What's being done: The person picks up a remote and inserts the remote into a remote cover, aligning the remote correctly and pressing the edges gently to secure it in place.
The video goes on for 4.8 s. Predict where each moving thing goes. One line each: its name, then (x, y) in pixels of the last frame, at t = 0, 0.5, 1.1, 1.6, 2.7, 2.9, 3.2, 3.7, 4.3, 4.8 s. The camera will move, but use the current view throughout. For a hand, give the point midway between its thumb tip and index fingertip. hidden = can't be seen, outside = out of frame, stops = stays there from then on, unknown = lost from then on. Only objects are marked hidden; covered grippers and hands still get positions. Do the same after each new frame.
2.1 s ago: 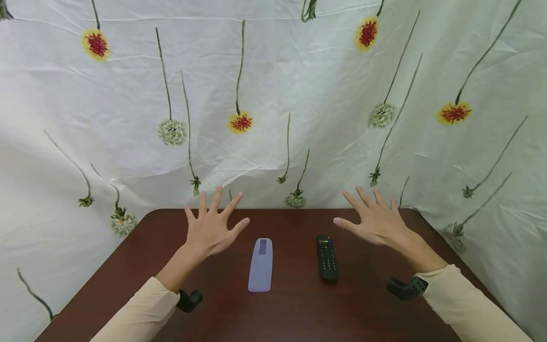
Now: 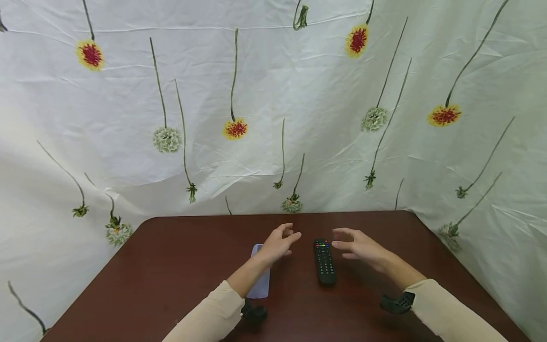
black remote control: (324, 261) (324, 261) (328, 261) (326, 255) (303, 238) (298, 236) (294, 232) (292, 224) (291, 217) (293, 215)
left hand: (286, 228) (296, 242) (310, 251) (308, 245) (285, 227) (281, 224) (277, 220) (274, 213) (274, 209) (277, 209)
right hand: (320, 237) (320, 246) (319, 250) (316, 245) (296, 224) (292, 221) (289, 216) (285, 210) stops

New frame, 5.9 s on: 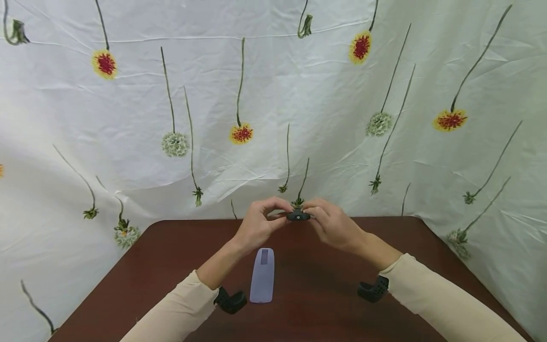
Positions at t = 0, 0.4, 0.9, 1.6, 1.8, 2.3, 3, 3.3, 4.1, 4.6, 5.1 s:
black remote control: (298, 215) (299, 213) (298, 216) (295, 215) (295, 215) (297, 211) (295, 209) (293, 209) (282, 211) (281, 216) (280, 226)
left hand: (282, 216) (283, 213) (279, 213) (278, 213) (278, 213) (280, 210) (279, 210) (276, 209) (257, 214) (251, 233) (252, 248)
right hand: (294, 215) (295, 216) (293, 220) (290, 218) (289, 217) (294, 205) (289, 208) (286, 207) (275, 210) (274, 215) (274, 225)

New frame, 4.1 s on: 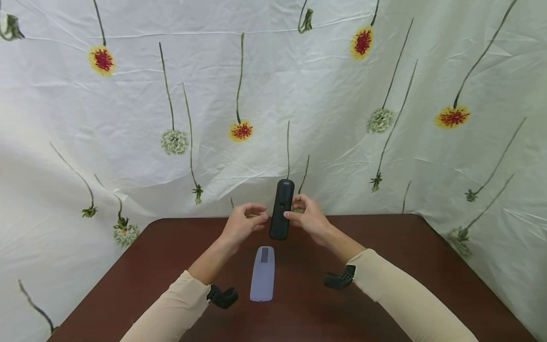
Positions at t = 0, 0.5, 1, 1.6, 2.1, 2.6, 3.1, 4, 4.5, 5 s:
black remote control: (282, 209) (281, 214) (280, 224) (276, 233) (277, 239) (274, 239) (272, 241) (274, 231) (279, 219) (291, 203)
translucent lavender remote cover: (263, 274) (263, 274) (263, 274) (263, 273) (263, 273) (263, 273) (263, 272) (265, 265) (269, 255) (282, 240)
left hand: (257, 212) (251, 231) (252, 247) (250, 247) (249, 247) (249, 247) (248, 247) (251, 238) (257, 229) (268, 214)
right hand: (275, 208) (274, 213) (274, 223) (269, 231) (267, 237) (265, 237) (263, 240) (266, 228) (272, 216) (282, 200)

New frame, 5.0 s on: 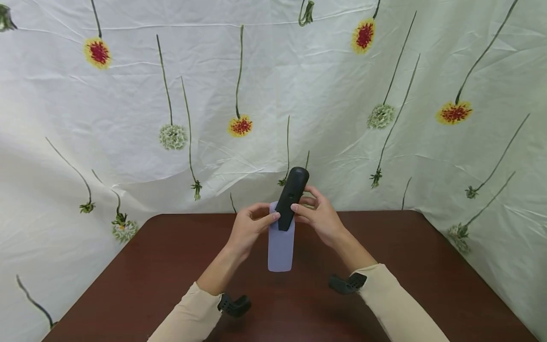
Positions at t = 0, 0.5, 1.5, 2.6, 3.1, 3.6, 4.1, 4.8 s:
black remote control: (291, 199) (304, 194) (304, 180) (306, 180) (305, 181) (303, 182) (301, 186) (305, 188)
translucent lavender remote cover: (281, 237) (290, 235) (293, 231) (301, 232) stops
left hand: (268, 211) (280, 206) (282, 196) (284, 197) (283, 199) (280, 196) (283, 199) (286, 202)
right hand: (282, 196) (296, 189) (293, 207) (298, 201) (300, 186) (299, 189) (294, 193) (294, 195)

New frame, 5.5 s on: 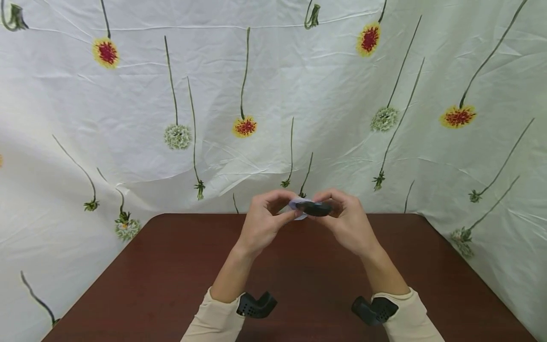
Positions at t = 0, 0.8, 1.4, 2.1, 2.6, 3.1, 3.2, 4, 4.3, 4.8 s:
black remote control: (311, 208) (305, 217) (300, 220) (299, 217) (300, 212) (302, 211) (302, 210) (294, 202) (296, 202) (298, 200)
translucent lavender remote cover: (298, 207) (300, 195) (301, 189) (299, 184) (300, 177) (302, 177) (302, 177) (291, 169) (293, 169) (300, 171)
left hand: (292, 207) (286, 204) (284, 199) (283, 197) (284, 194) (287, 195) (287, 195) (276, 188) (279, 188) (285, 191)
right hand: (298, 209) (300, 210) (296, 214) (296, 211) (302, 193) (299, 198) (299, 198) (283, 214) (283, 212) (285, 210)

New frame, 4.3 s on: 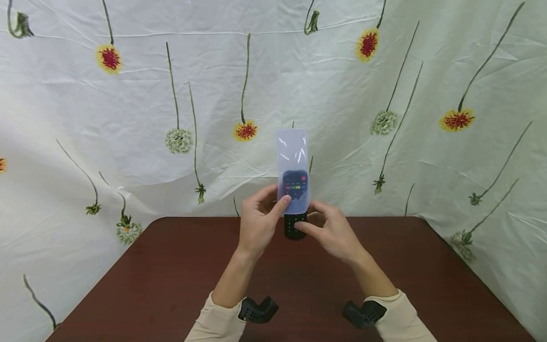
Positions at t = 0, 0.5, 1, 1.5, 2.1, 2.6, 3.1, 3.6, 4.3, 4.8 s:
black remote control: (296, 205) (298, 203) (293, 202) (304, 207) (313, 200) (311, 200) (300, 208) (292, 206) (297, 202) (293, 201)
translucent lavender remote cover: (293, 172) (300, 174) (294, 174) (307, 179) (317, 171) (315, 172) (300, 182) (290, 180) (296, 179) (292, 178)
left hand: (279, 191) (286, 194) (281, 193) (291, 198) (303, 220) (300, 218) (283, 195) (275, 191) stops
right hand: (284, 214) (285, 213) (290, 205) (303, 199) (311, 192) (306, 193) (294, 202) (280, 216) stops

